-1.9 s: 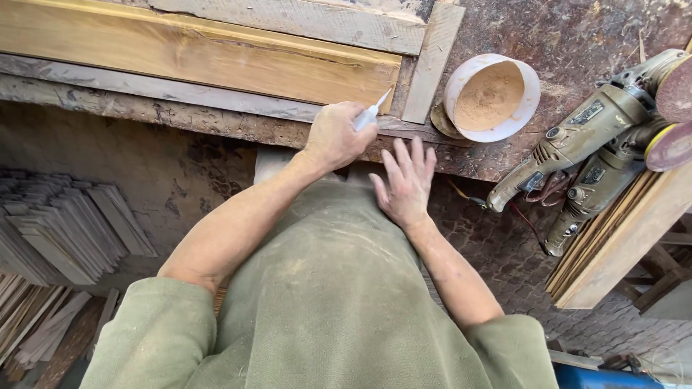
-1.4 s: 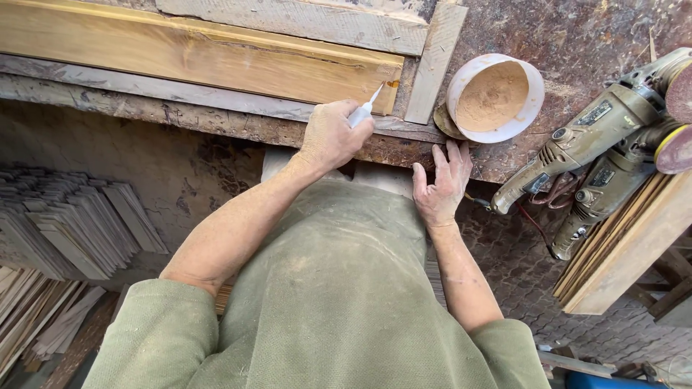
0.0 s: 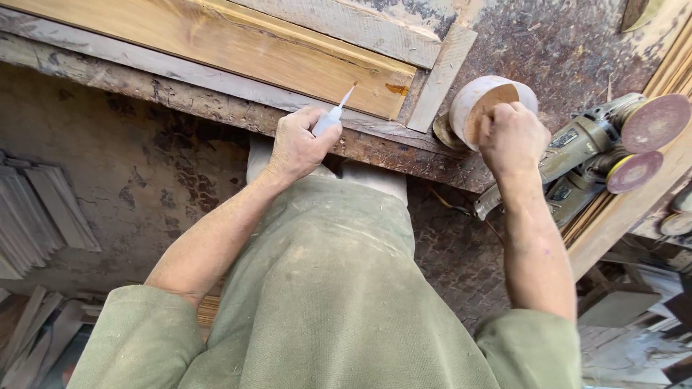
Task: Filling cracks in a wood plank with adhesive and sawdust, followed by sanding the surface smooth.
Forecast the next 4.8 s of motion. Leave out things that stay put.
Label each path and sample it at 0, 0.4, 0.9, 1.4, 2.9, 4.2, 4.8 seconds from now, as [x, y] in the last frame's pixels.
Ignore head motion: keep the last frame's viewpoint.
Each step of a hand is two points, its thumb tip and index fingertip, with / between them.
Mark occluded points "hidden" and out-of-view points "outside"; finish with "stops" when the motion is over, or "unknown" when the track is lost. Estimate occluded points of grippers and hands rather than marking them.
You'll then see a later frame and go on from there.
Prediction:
small white glue bottle with thin nozzle: [329, 121] [319, 119] [321, 106] [349, 67] [347, 53] stops
worn brownish sanding disc: [446, 131] [446, 131] [448, 136] [416, 102] [394, 75] [414, 112] [407, 95]
left hand: [338, 128]/[329, 131] [330, 128]/[321, 127] [333, 115]/[327, 111] [356, 74]/[350, 67] [359, 59]/[341, 59] [350, 60]/[343, 51] [355, 60]/[343, 50]
right hand: [486, 118]/[492, 120] [402, 108]/[407, 95] [446, 153]/[444, 138] [401, 104]/[403, 91] [383, 86]/[384, 68] [399, 105]/[435, 97] [410, 78]/[408, 89]

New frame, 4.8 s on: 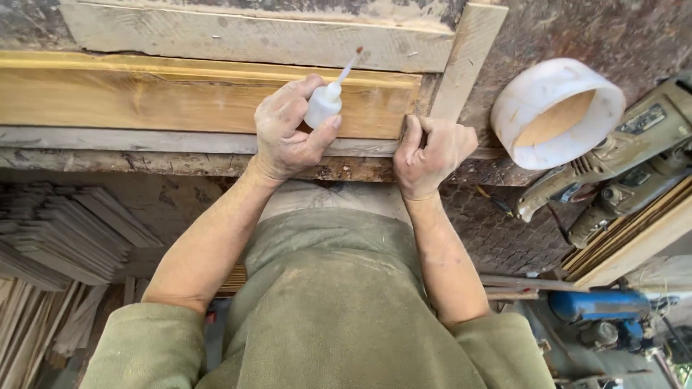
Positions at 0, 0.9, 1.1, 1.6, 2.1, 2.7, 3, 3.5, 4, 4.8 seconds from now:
small white glue bottle with thin nozzle: [324, 105] [370, 160] [372, 157] [360, 159] [315, 156] [282, 154] [239, 156] [148, 154] [94, 157] hidden
worn brownish sanding disc: [416, 132] [454, 182] [455, 182] [459, 185] [449, 191] [442, 190] [438, 190] [421, 185] [368, 210] [368, 210]
left hand: [338, 114]/[320, 107] [387, 165]/[366, 162] [388, 163]/[367, 161] [376, 166]/[359, 165] [333, 162]/[319, 161] [296, 159]/[289, 158] [253, 162]/[251, 161] [159, 154]/[164, 158] [104, 162]/[110, 159] outside
right hand: [418, 110]/[417, 125] [450, 162]/[460, 154] [451, 161]/[461, 156] [455, 162]/[467, 156] [419, 189]/[463, 163] [439, 185]/[455, 159] [435, 181]/[454, 158] [419, 180]/[457, 154] [398, 211]/[423, 202] outside

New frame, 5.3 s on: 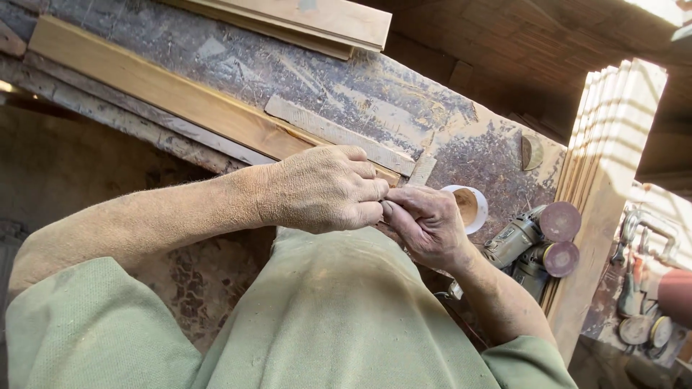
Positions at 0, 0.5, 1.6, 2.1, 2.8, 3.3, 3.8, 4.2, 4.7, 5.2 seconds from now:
small white glue bottle with thin nozzle: hidden hidden hidden hidden hidden hidden [307, 230] [292, 196] [288, 170] [267, 153]
worn brownish sanding disc: [395, 224] [395, 224] [395, 224] [395, 224] [395, 224] [395, 224] [395, 224] [395, 224] [397, 202] [378, 175]
left hand: [376, 210]/[362, 208] [321, 152]/[293, 177] [299, 215]/[288, 225] [328, 240]/[314, 242] [265, 226]/[243, 238] [345, 257]/[344, 242] [319, 237]/[312, 223] [306, 205]/[298, 191] [298, 178]/[292, 165] [279, 161]/[274, 148]
right hand: [383, 203]/[373, 197] [412, 222]/[404, 219] [322, 225]/[316, 229] [331, 237]/[330, 245] [337, 235]/[333, 232] [336, 248]/[334, 233] [434, 218]/[437, 219] [386, 186]/[384, 189] [385, 212]/[398, 196] [375, 176]/[374, 170]

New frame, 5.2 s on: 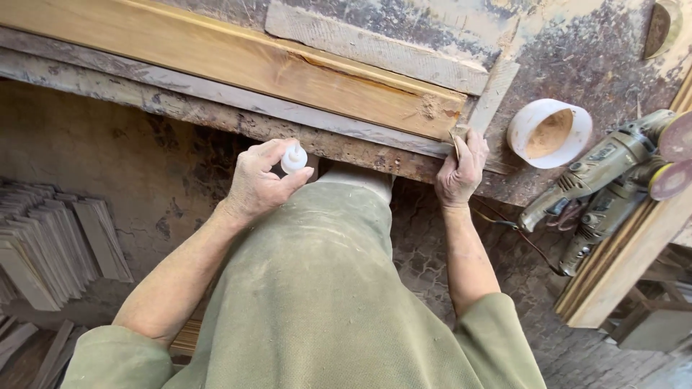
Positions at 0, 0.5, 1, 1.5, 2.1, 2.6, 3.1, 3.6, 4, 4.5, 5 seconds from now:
small white glue bottle with thin nozzle: [293, 159] [216, 134] [205, 124] [195, 127] [194, 119] [192, 118] [185, 125] [331, 133] [391, 125] stops
worn brownish sanding disc: [458, 140] [415, 104] [435, 128] [376, 98] [384, 112] [391, 90] [309, 81] [460, 130] [457, 131] stops
left hand: [313, 168]/[302, 149] [236, 143]/[224, 126] [225, 136]/[211, 119] [214, 137]/[202, 121] [211, 128]/[200, 110] [210, 129]/[199, 114] [205, 135]/[192, 122] [343, 140]/[334, 126] [401, 132]/[388, 129] [408, 129]/[391, 129] [402, 127]/[387, 129]
right hand: [452, 140]/[451, 131] [390, 107]/[372, 82] [400, 126]/[400, 101] [338, 101]/[321, 80] [328, 99]/[315, 83] [364, 78]/[347, 59] [265, 80]/[249, 66] [438, 127]/[430, 107] [450, 128]/[449, 105] stops

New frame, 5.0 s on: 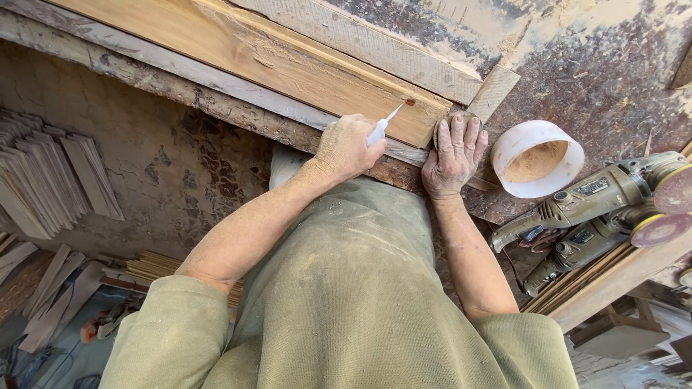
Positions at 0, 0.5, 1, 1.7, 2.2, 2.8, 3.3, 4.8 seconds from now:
small white glue bottle with thin nozzle: [376, 132] [359, 128] [361, 126] [307, 110] [346, 118] [279, 92] [240, 76] [169, 105]
worn brownish sanding disc: [456, 128] [456, 128] [457, 130] [454, 129] [456, 129] [456, 130] [452, 130] [260, 50]
left hand: [385, 141]/[370, 139] [369, 135]/[356, 133] [370, 133]/[356, 134] [319, 116]/[309, 118] [352, 125]/[341, 124] [291, 99]/[281, 103] [245, 80]/[242, 90] [186, 107]/[180, 105]
right hand: [439, 141]/[440, 119] [438, 140]/[439, 118] [438, 140]/[440, 118] [437, 139]/[438, 117] [439, 140]/[440, 116] [440, 141]/[438, 119] [439, 141]/[439, 118] [263, 68]/[246, 43]

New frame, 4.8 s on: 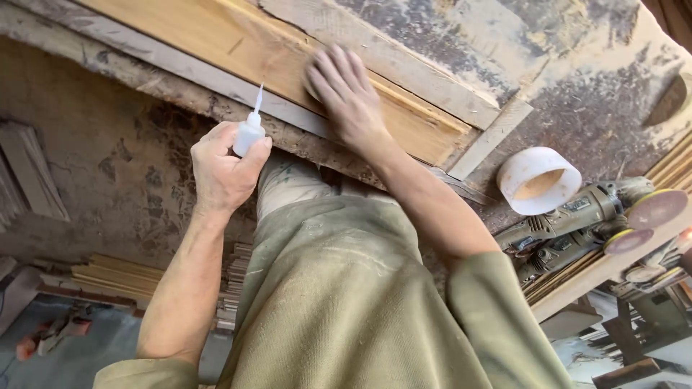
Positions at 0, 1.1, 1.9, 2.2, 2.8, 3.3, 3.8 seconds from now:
small white glue bottle with thin nozzle: [249, 135] [235, 127] [304, 123] [344, 141] [408, 164] [429, 171] [342, 167]
worn brownish sanding disc: [325, 75] [279, 42] [445, 154] [469, 181] [490, 191] [491, 190] [486, 210]
left hand: [269, 140]/[259, 135] [249, 137]/[243, 125] [320, 128]/[309, 134] [359, 147]/[343, 152] [420, 174]/[400, 173] [439, 181]/[421, 176] [351, 174]/[343, 175]
right hand: [326, 92]/[312, 65] [286, 78]/[269, 50] [442, 169]/[433, 152] [464, 193]/[458, 177] [482, 200]/[484, 184] [483, 199]/[486, 183] [472, 215]/[475, 203]

